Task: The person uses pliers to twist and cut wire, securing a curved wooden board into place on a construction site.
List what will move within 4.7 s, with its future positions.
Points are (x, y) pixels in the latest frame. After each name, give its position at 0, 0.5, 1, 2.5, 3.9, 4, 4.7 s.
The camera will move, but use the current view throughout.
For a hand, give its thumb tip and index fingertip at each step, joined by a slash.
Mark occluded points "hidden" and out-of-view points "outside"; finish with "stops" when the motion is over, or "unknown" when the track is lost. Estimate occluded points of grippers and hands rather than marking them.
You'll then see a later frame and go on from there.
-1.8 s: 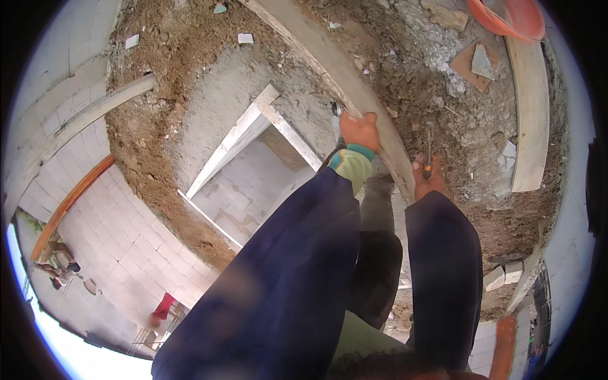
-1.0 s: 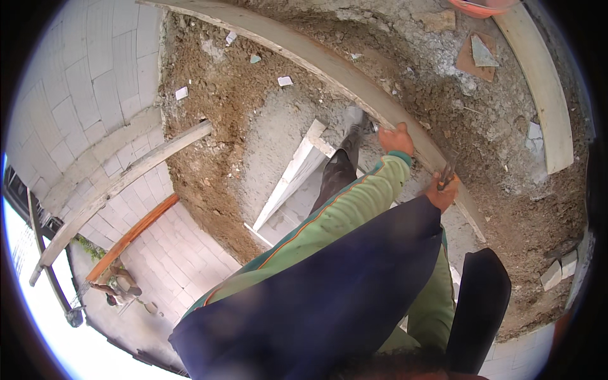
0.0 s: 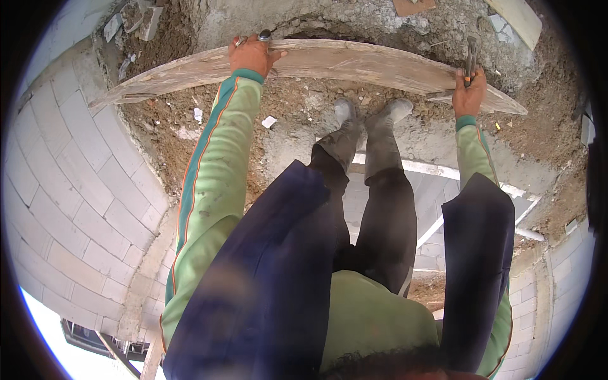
long wooden board: (313, 59) (314, 60) (321, 61) (298, 61) stops
pliers with orange and black handles: (469, 72) (382, 106) (348, 95) (327, 93) (350, 98) (357, 101) (345, 99)
left hand: (285, 55)/(264, 45) (279, 61)/(264, 51) (272, 60)/(261, 51) (273, 37)/(271, 42) (277, 63)/(270, 46) (281, 62)/(274, 45) (279, 58)/(258, 52)
right hand: (457, 72)/(468, 72) (371, 106)/(375, 102) (330, 108)/(340, 95) (317, 112)/(328, 92) (339, 112)/(349, 93) (352, 115)/(362, 96) (347, 120)/(336, 97)

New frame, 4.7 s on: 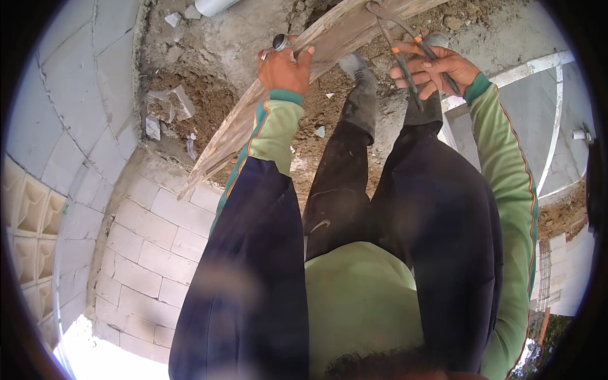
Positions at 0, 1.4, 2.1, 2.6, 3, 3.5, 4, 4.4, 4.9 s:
long wooden board: (328, 40) (320, 41) (318, 33) (319, 40) (326, 41) (328, 45) (339, 46) (337, 40) (334, 39)
pliers with orange and black handles: (406, 44) (402, 41) (346, 41) (382, 55) (397, 47) (408, 52) (435, 48) (461, 57) (435, 38)
left hand: (312, 51)/(289, 60) (309, 50)/(284, 42) (300, 47)/(284, 46) (298, 50)/(272, 44) (306, 55)/(287, 48) (315, 61)/(300, 65) (326, 65)/(312, 57) (318, 59)/(304, 51) (317, 59)/(304, 50)
right hand: (425, 65)/(396, 48) (421, 55)/(391, 40) (334, 56)/(329, 43) (395, 79)/(371, 57) (401, 69)/(398, 47) (412, 75)/(405, 59) (448, 68)/(442, 46) (460, 77)/(453, 58) (441, 52)/(425, 20)

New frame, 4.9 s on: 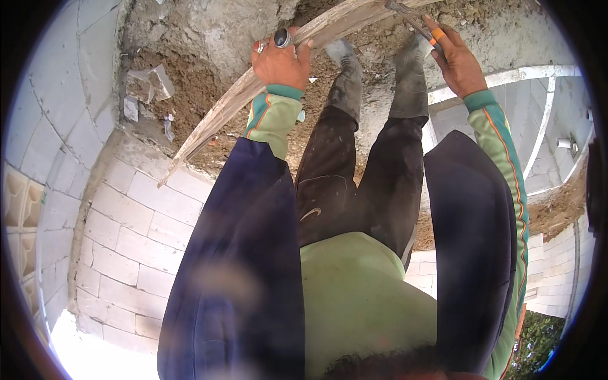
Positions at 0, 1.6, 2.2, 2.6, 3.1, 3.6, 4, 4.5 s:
long wooden board: (328, 26) (330, 25) (323, 28) (322, 25) (315, 19) (366, 59) (373, 64) (374, 64)
pliers with orange and black handles: (433, 36) (425, 26) (389, 44) (364, 47) (412, 55) (401, 128) (399, 134) (431, 163)
left hand: (309, 44)/(296, 34) (308, 35)/(292, 30) (297, 34)/(283, 27) (308, 38)/(296, 24) (302, 19)/(274, 21) (343, 104)/(340, 79) (341, 111)/(344, 82) (337, 107)/(338, 82)
right hand: (437, 50)/(426, 18) (435, 43)/(425, 24) (382, 64)/(379, 50) (347, 61)/(356, 44) (401, 74)/(401, 59) (405, 135)/(399, 125) (407, 132)/(401, 120) (421, 163)/(423, 155)

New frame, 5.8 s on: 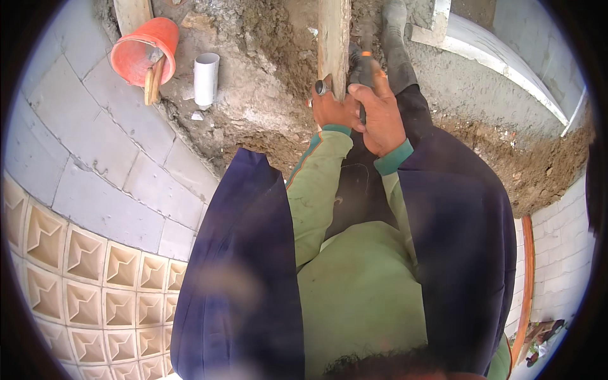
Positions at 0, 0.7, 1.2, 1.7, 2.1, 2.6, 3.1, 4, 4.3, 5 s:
long wooden board: (333, 46) (326, 49) (331, 53) (327, 51) (319, 54) stops
pliers with orange and black handles: (366, 59) (426, 32) (382, 63) (383, 68) (365, 75) (365, 64) (394, 40) (403, 24) (412, 22) (404, 37)
left hand: (346, 99)/(329, 80) (335, 98)/(320, 82) (340, 96)/(326, 82) (339, 99)/(327, 93) (333, 99)/(326, 93) (331, 99)/(320, 96) (332, 102)/(317, 93) (334, 102)/(322, 87) (334, 101)/(320, 87) (332, 102)/(320, 98)
right hand: (367, 83)/(377, 66) (415, 60)/(407, 43) (373, 100)/(374, 79) (386, 112)/(366, 77) (365, 105)/(348, 82) (387, 95)/(374, 68) (413, 74)/(395, 47) (440, 55)/(413, 29) (440, 63)/(414, 38) (418, 81)/(403, 54)

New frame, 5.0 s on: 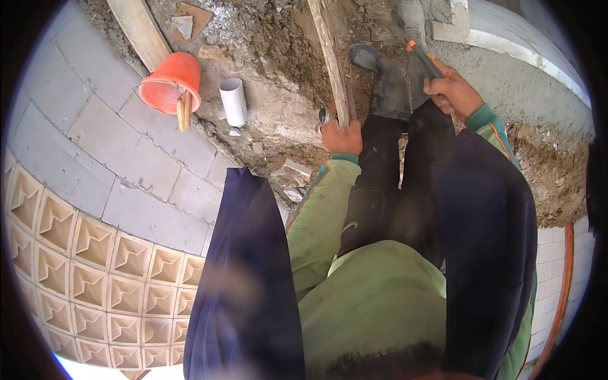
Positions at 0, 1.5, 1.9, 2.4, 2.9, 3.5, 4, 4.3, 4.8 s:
pliers with orange and black handles: (411, 46) (441, 75) (432, 85) (356, 75) (448, 100) (408, 100) (377, 93) (362, 90) (402, 91)
left hand: (352, 121)/(341, 117) (354, 121)/(345, 119) (351, 121)/(340, 113) (354, 120)/(344, 112) (354, 120)/(342, 115) (355, 120)/(338, 99) (348, 122)/(333, 103) stops
right hand: (430, 98)/(416, 64) (404, 97)/(416, 81) (399, 106)/(416, 93) (358, 120)/(366, 88) (433, 113)/(427, 109) (400, 109)/(404, 96) (363, 77)/(365, 68) (352, 88)/(351, 74) (374, 104)/(389, 91)

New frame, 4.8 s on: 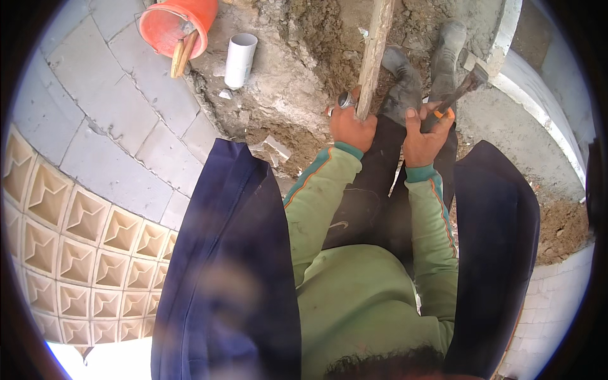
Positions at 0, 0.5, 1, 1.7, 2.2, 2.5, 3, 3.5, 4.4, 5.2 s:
long wooden board: (372, 62) (374, 59) (374, 58) (379, 57) (375, 57) (374, 55) (379, 51) (349, 59) (356, 84) (362, 73)
pliers with orange and black handles: (444, 108) (468, 102) (499, 126) (463, 100) (471, 129) (438, 99) (398, 89) (503, 73) outside outside
left hand: (367, 113)/(361, 94) (369, 116)/(362, 98) (371, 117)/(362, 93) (374, 119)/(365, 93) (372, 120)/(362, 100) (369, 102)/(362, 98) (377, 115)/(366, 90) (356, 96)/(344, 76) (386, 97)/(371, 90) (383, 94)/(379, 89)
right hand: (412, 110)/(430, 103) (430, 109)/(448, 100) (454, 109)/(464, 105) (425, 108)/(439, 96) (439, 117)/(434, 123) (392, 98)/(395, 104) (386, 95)/(380, 102) (496, 99)/(505, 77) outside outside

